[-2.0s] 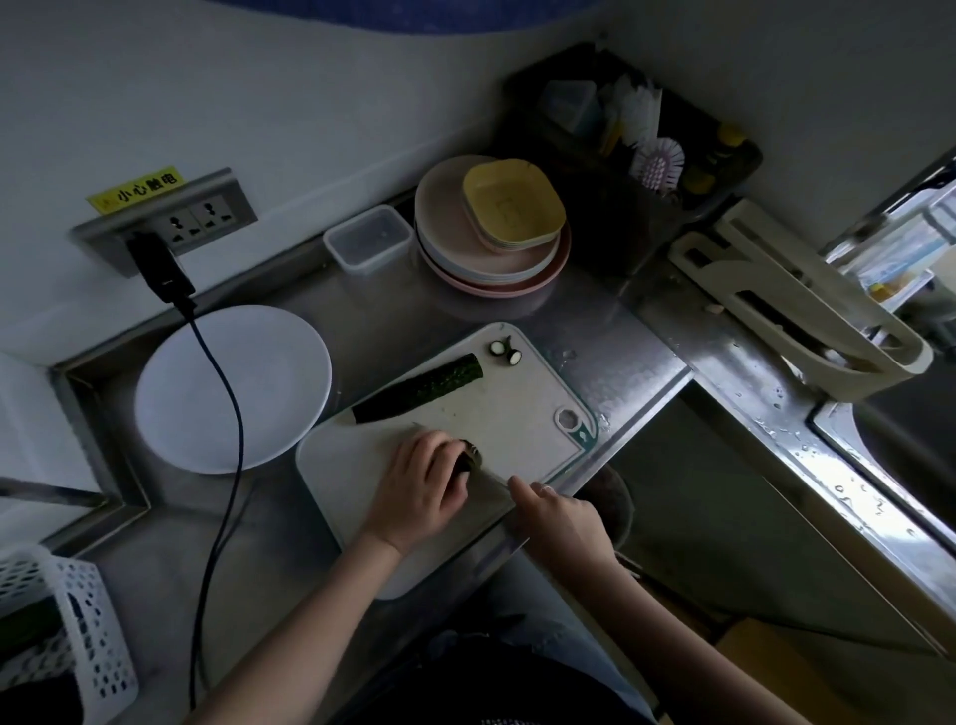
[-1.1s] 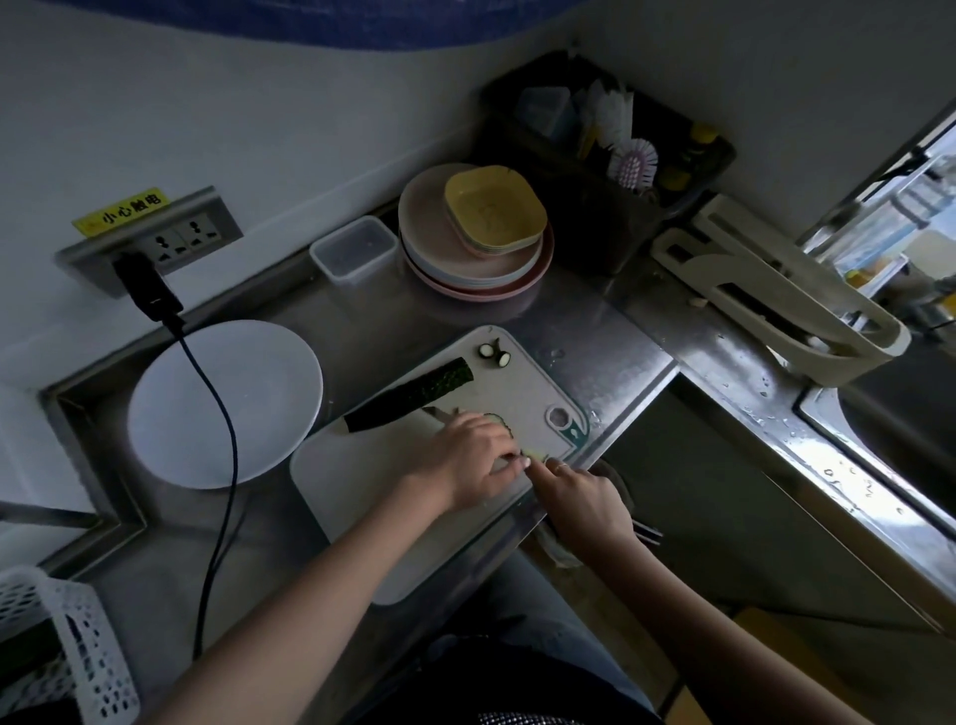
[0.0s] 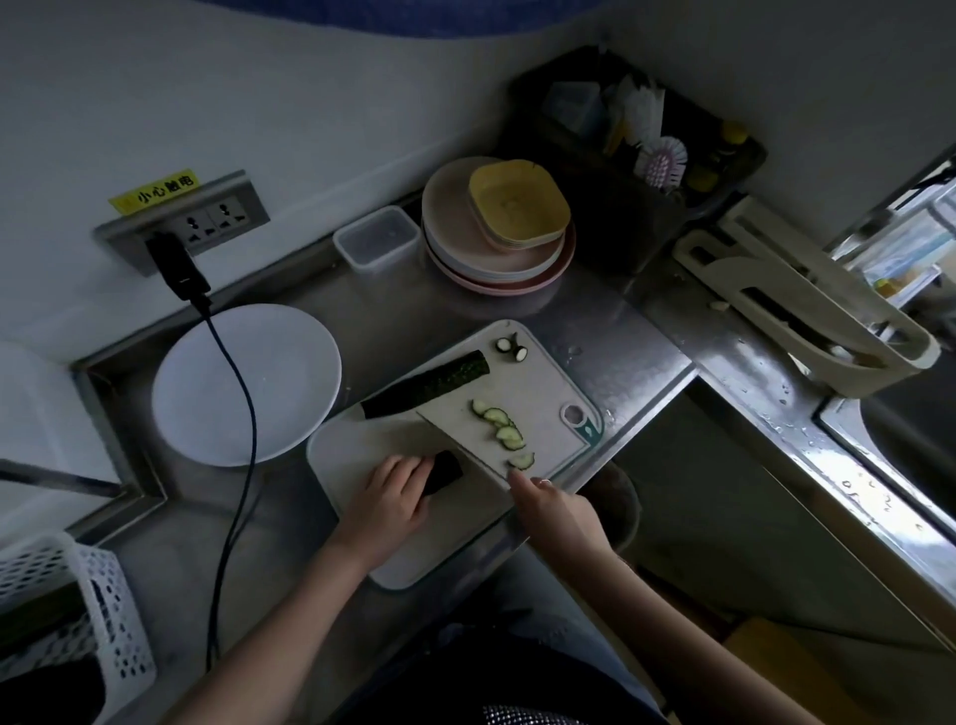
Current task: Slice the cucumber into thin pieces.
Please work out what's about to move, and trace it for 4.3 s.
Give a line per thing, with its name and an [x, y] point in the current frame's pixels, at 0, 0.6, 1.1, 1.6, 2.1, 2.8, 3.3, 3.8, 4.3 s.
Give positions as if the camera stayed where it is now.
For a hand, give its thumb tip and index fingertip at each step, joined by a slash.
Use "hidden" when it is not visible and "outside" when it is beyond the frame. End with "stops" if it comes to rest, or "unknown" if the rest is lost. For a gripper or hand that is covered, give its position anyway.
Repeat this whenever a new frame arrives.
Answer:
dark green cucumber half: [417, 484] [436, 479] [440, 476] [441, 476] [440, 474] [436, 479] stops
left hand: [425, 492]/[425, 463] [454, 489]/[465, 460] [462, 484]/[474, 456] [458, 485]/[471, 459] [457, 480]/[470, 458] [456, 484]/[469, 458] [454, 481]/[459, 466] [453, 481]/[466, 459] [448, 478]/[455, 466]
right hand: [519, 501]/[511, 477] [511, 494]/[512, 486] [520, 517]/[512, 495] [520, 511]/[515, 497] [506, 496]/[514, 494] [514, 493]/[520, 494] [512, 520]/[505, 499] [509, 509]/[506, 493] [510, 521]/[502, 501]

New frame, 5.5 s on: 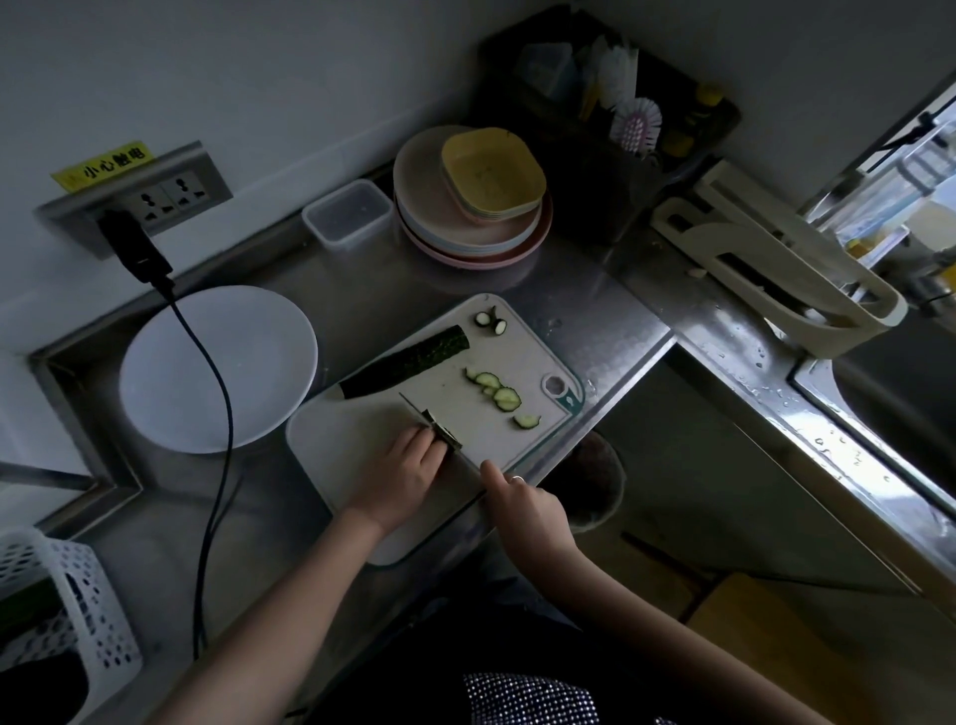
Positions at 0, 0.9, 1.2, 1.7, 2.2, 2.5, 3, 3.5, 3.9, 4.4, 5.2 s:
steel kitchen knife: [454, 447] [452, 449] [451, 450] [455, 450] [482, 451] [486, 443] [484, 438] [496, 422] [497, 432] [463, 433] [439, 451]
left hand: [430, 456]/[438, 441] [438, 450]/[435, 445] [438, 445]/[435, 438] [427, 455]/[436, 444] [470, 431]/[457, 421] [486, 421]/[470, 419] [489, 434]/[471, 436] [465, 403]/[464, 394] [492, 395]/[478, 403] [430, 450]/[414, 415] [425, 474]/[433, 447]
right hand: [500, 495]/[489, 475] [496, 504]/[488, 483] [501, 500]/[487, 476] [498, 501]/[489, 482] [508, 486]/[503, 466] [513, 481]/[507, 458] [507, 470]/[495, 436] [523, 467]/[518, 445] [524, 474]/[518, 444] [498, 463]/[508, 464] [484, 506]/[478, 474]

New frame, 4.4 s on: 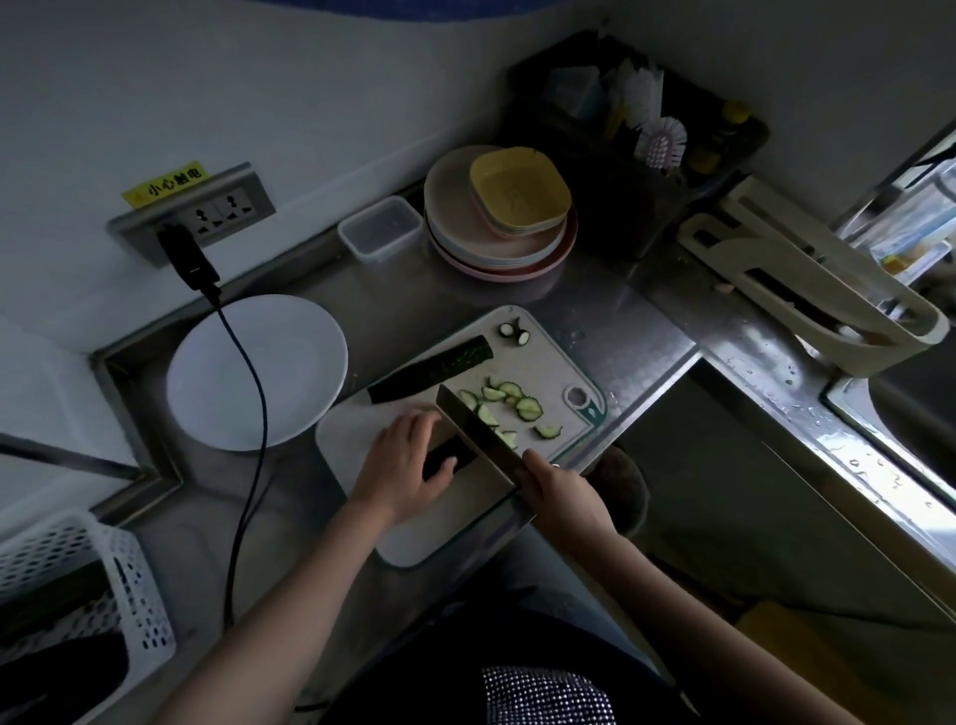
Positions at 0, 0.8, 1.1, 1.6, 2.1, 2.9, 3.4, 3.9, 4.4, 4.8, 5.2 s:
steel kitchen knife: [485, 439] [461, 456] [461, 451] [464, 450] [470, 450] [465, 450] [465, 452] [469, 453] [461, 458] [466, 458] [479, 439]
left hand: [453, 454]/[438, 420] [448, 479]/[455, 452] [449, 475]/[461, 447] [449, 475]/[459, 448] [453, 482]/[459, 446] [447, 479]/[454, 450] [446, 481]/[456, 451] [444, 475]/[453, 459] stops
right hand: [519, 471]/[528, 472] [504, 512]/[499, 481] [508, 527]/[502, 488] [506, 506]/[500, 480] [512, 504]/[505, 487] [508, 507]/[503, 489] [507, 511]/[501, 485] [507, 506]/[507, 497] [509, 512]/[501, 491] [510, 510]/[502, 494] [514, 497]/[514, 487]

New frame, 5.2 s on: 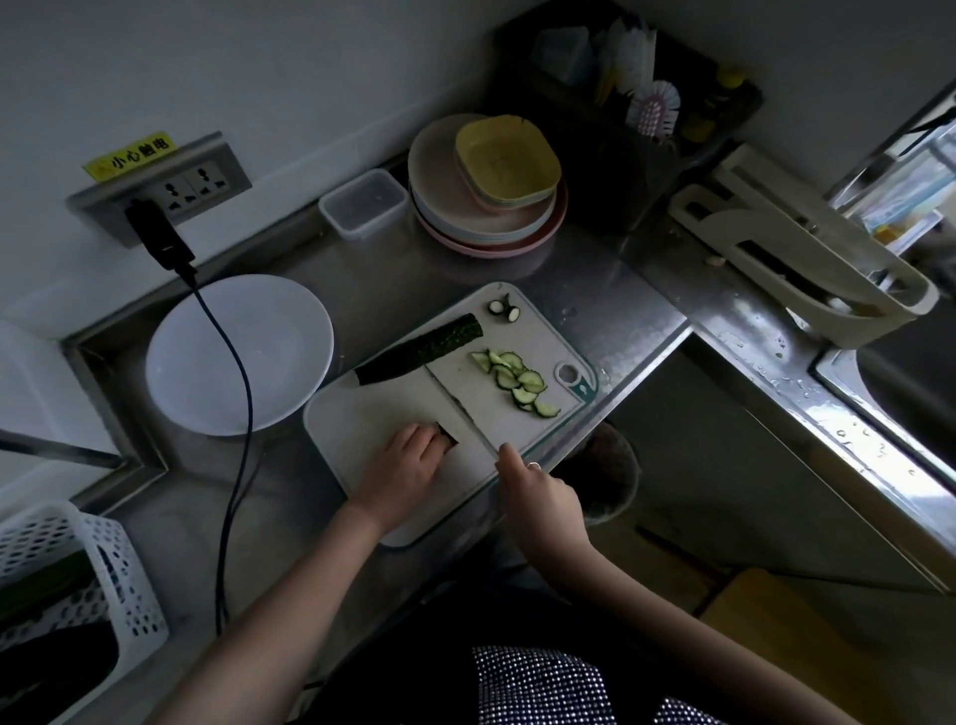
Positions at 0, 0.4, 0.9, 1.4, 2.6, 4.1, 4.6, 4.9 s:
steel kitchen knife: [469, 419] [454, 436] [453, 440] [456, 444] [460, 439] [548, 405] [559, 402] [552, 417]
left hand: [433, 455]/[445, 436] [433, 454]/[440, 434] [426, 454]/[435, 437] [429, 457]/[439, 434] [432, 450]/[438, 436] [493, 380]/[488, 370] [520, 420]/[523, 395] [530, 398]/[530, 374]
right hand: [506, 475]/[505, 465] [489, 478]/[494, 474] [504, 490]/[496, 479] [506, 491]/[497, 474] [503, 479]/[502, 470] [566, 433]/[572, 413] [576, 432]/[590, 401] [569, 439]/[574, 409]

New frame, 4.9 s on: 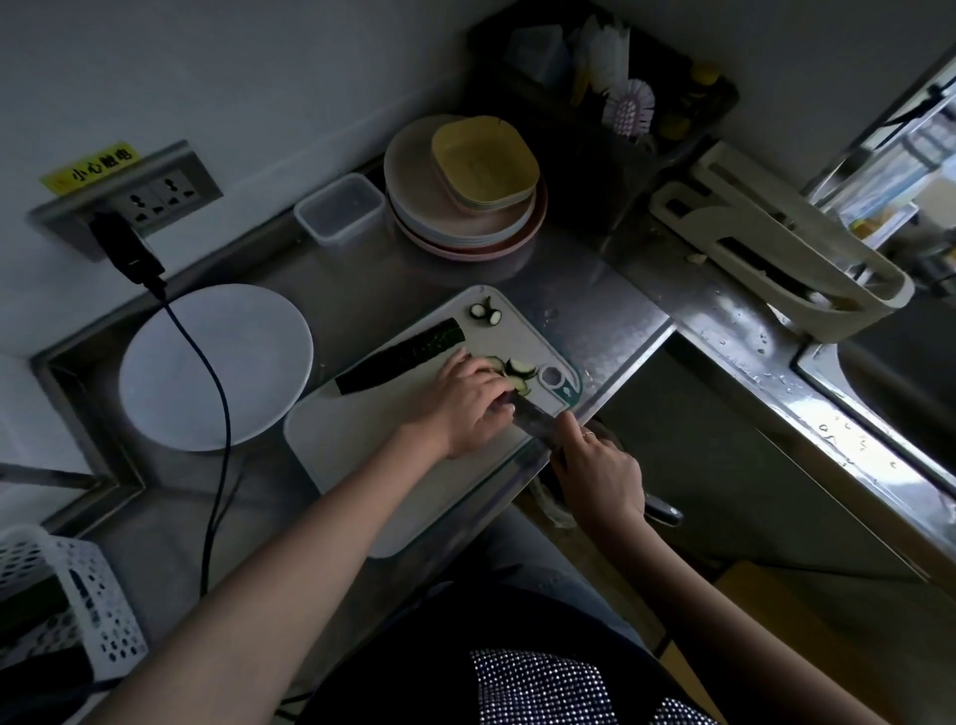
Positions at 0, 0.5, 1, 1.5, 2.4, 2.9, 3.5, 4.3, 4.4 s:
steel kitchen knife: [535, 422] [468, 420] [442, 435] [439, 438] [448, 436] [450, 440] [453, 443] [451, 442] [461, 427]
dark green cucumber half: [385, 468] [394, 472] [401, 459] [401, 458] [402, 456] [401, 460] stops
left hand: [511, 404]/[513, 379] [414, 474]/[415, 444] [423, 462]/[433, 436] stops
right hand: [553, 444]/[557, 414] [496, 461]/[499, 458] [478, 477]/[474, 458] [491, 495]/[478, 467] [484, 483]/[488, 477] [489, 489]/[490, 479] [494, 493]/[493, 486] [493, 495]/[487, 480] [499, 488]/[495, 478]

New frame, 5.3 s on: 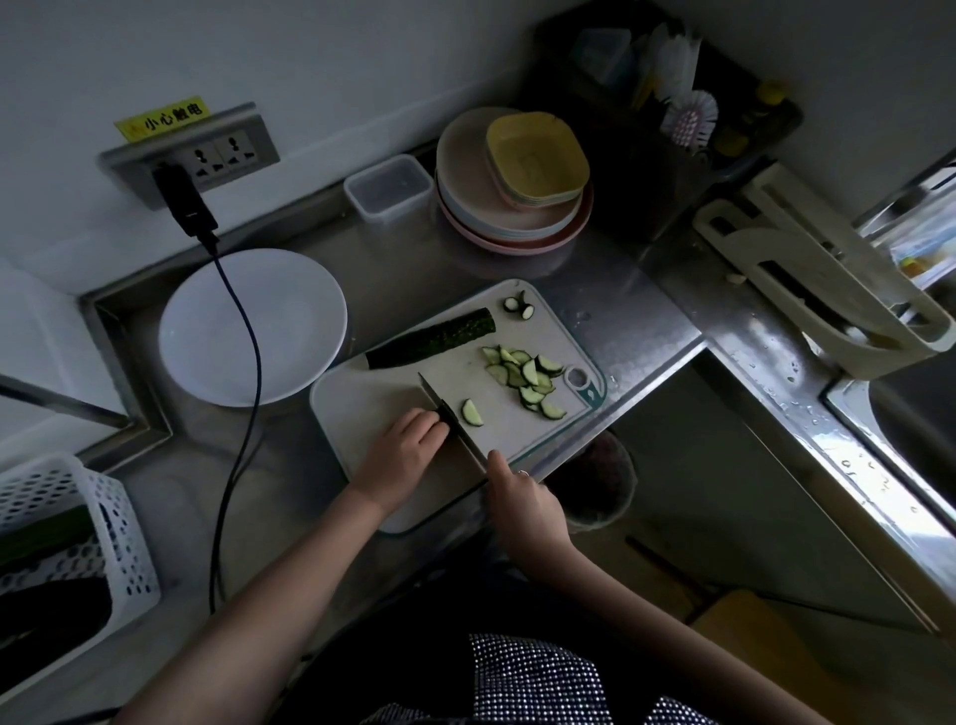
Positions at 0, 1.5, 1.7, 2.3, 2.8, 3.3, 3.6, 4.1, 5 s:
steel kitchen knife: [462, 431] [457, 434] [458, 434] [458, 440] [456, 438] [457, 440] [459, 435] [493, 426] [513, 422]
left hand: [430, 439]/[443, 421] [424, 442]/[432, 427] [424, 440]/[433, 427] [421, 442]/[431, 428] [428, 437]/[431, 428] [423, 440]/[431, 428] [428, 441]/[430, 431] [480, 427]/[482, 387] [501, 390]/[484, 394]
right hand: [496, 487]/[492, 470] [487, 489]/[491, 482] [487, 489]/[489, 479] [491, 493]/[490, 478] [479, 486]/[484, 479] [485, 490]/[487, 485] [487, 485]/[493, 483] [514, 459]/[515, 452] [540, 459]/[532, 423]

